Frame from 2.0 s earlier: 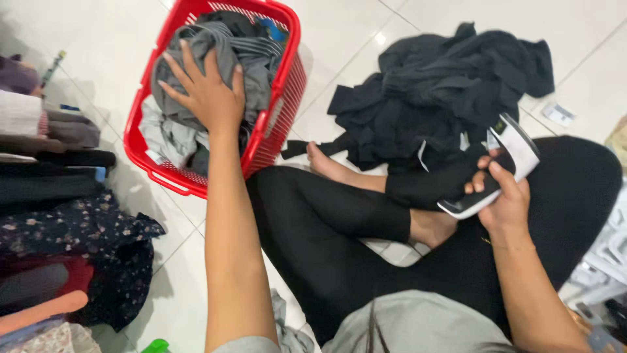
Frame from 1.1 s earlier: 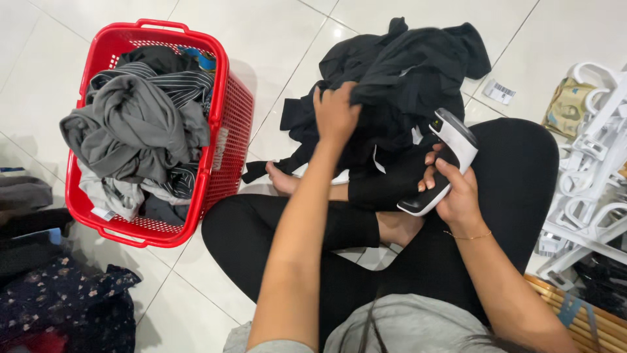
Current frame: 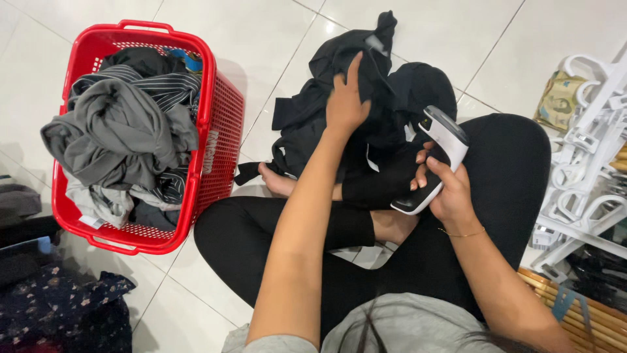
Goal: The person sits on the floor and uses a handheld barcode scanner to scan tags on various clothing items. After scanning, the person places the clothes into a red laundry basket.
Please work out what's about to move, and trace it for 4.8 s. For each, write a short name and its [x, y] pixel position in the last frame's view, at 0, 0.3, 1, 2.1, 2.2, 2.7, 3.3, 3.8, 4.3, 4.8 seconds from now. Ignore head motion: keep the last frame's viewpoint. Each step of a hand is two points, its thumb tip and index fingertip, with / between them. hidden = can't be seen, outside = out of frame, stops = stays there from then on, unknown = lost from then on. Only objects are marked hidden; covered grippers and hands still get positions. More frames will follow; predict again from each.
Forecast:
white and black barcode scanner: [438, 159] [436, 157] [436, 158] [356, 178] [356, 179] [362, 179] [367, 179] [379, 173] [387, 170] [392, 168]
black garment with barcode tag: [348, 113] [329, 144] [318, 148] [303, 149] [302, 149] [301, 150] [303, 149] [304, 154] [303, 153] [295, 146]
left hand: [380, 98]/[367, 51] [321, 162]/[327, 136] [353, 153]/[341, 139] [316, 153]/[318, 156] [314, 154]/[315, 158] [312, 154]/[312, 161] [313, 152]/[317, 155] [280, 131]/[288, 126] [333, 169]/[296, 120] [298, 160]/[273, 129]
right hand: [430, 166]/[427, 153] [429, 166]/[424, 150] [427, 167]/[423, 151] [362, 206]/[366, 178] [362, 207]/[367, 180] [368, 208]/[374, 181] [371, 209]/[378, 182] [378, 200]/[389, 178] [380, 193]/[397, 174] [387, 188]/[397, 182]

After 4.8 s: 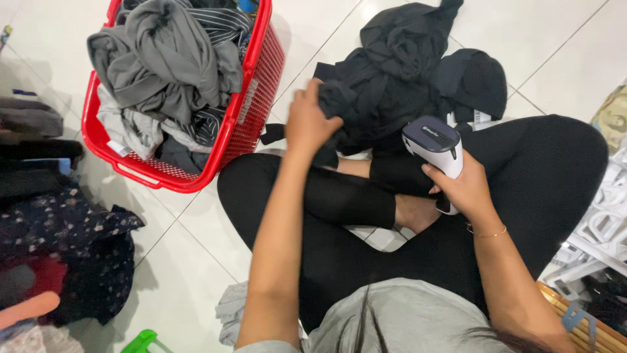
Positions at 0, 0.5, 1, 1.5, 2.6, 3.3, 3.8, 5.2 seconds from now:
white and black barcode scanner: [435, 153] [433, 152] [429, 153] [429, 155] [472, 149] stops
black garment with barcode tag: [338, 113] outside [150, 141] stops
crumpled black top with barcode tag: [409, 40] [409, 40] [409, 40] [409, 40] [411, 37] [374, 88] [375, 99] [370, 111]
left hand: [337, 128]/[319, 90] [46, 124]/outside [119, 102]/[102, 101] [148, 168]/[119, 169] [418, 74]/[433, 50] [372, 146]/[359, 137] [367, 111]/[366, 98] [370, 152]/[379, 139]
right hand: [426, 173]/[437, 169] [424, 175]/[435, 167] [421, 176]/[431, 167] [415, 177]/[434, 165] [459, 159]/[458, 143] stops

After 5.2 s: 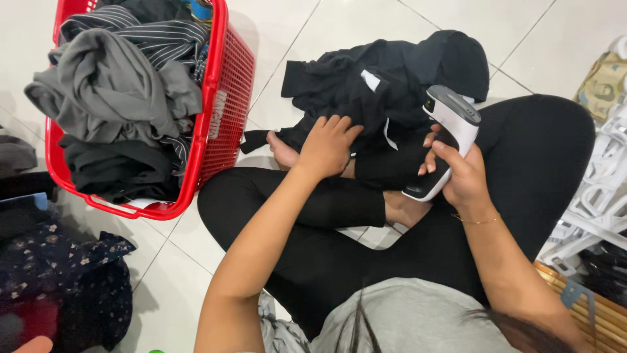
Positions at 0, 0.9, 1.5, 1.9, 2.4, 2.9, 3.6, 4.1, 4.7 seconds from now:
white and black barcode scanner: [449, 137] [440, 138] [384, 147] [383, 149] [386, 149] [387, 151] [410, 152] [402, 153] [402, 154]
crumpled black top with barcode tag: [348, 106] [351, 113] [348, 106] [350, 105] [355, 105] [356, 104] [349, 110] [303, 113] [279, 113]
left hand: [351, 151]/[359, 137] [343, 88]/[347, 80] [336, 117]/[341, 97] [336, 117]/[333, 98] [333, 116]/[339, 98] [334, 115]/[339, 99] [363, 157]/[333, 106] [279, 129]/[262, 101] [282, 132]/[270, 96]
right hand: [435, 150]/[434, 133] [425, 157]/[424, 140] [370, 175]/[390, 154] [371, 175]/[390, 153] [373, 176]/[392, 156] [374, 178]/[394, 158] [396, 175]/[407, 172] [393, 174]/[403, 166] [392, 175]/[400, 168]

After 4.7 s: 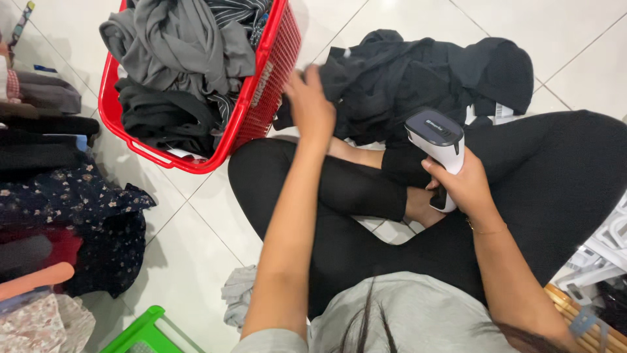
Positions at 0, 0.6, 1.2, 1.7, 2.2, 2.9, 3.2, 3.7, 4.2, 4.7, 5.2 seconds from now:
white and black barcode scanner: [438, 150] [434, 150] [433, 151] [442, 150] [488, 145] [478, 146] [461, 148] [428, 151] [419, 151] [421, 151] [427, 151]
crumpled black top with barcode tag: [321, 93] [326, 82] [81, 64] [151, 65] [146, 63] stops
black long-sleeved top with barcode tag: [382, 78] [382, 78] [382, 78] [382, 78] [382, 78] [368, 62] [370, 53] [376, 61] stops
left hand: [322, 111]/[318, 73] [321, 93]/[305, 65] [104, 105]/[10, 72] [171, 86]/[106, 82] [414, 138]/[441, 117] [295, 62]/[294, 70] [342, 86]/[339, 72] [390, 121]/[399, 92] [389, 121]/[394, 92] [387, 124]/[395, 90] [374, 111]/[381, 86]
right hand: [425, 169]/[434, 164] [422, 171]/[433, 165] [422, 173]/[430, 166] [428, 168]/[434, 164] [484, 152]/[473, 136] [472, 152]/[465, 137] [445, 160]/[445, 145] [407, 179]/[423, 164] [406, 178]/[426, 158] [407, 177]/[428, 154] [413, 176]/[434, 155]

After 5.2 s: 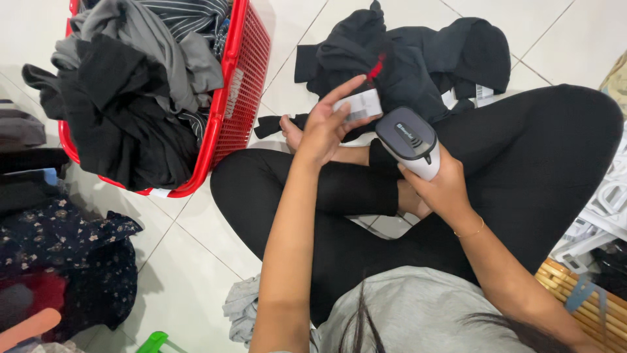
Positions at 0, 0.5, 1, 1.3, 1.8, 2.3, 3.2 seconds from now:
white and black barcode scanner: [410, 144] [421, 137] [415, 139] stops
black long-sleeved top with barcode tag: [349, 55] [321, 76] [318, 74] [315, 67] [152, 19] [137, 33] [116, 52]
left hand: [351, 110]/[356, 83] [254, 104]/[242, 76] [335, 104]/[311, 54] [298, 77]/[297, 50] [88, 41]/outside unknown
right hand: [399, 171]/[417, 148] [404, 163]/[422, 154] [405, 164]/[414, 153] [405, 161]/[415, 156] [406, 159]/[413, 156] stops

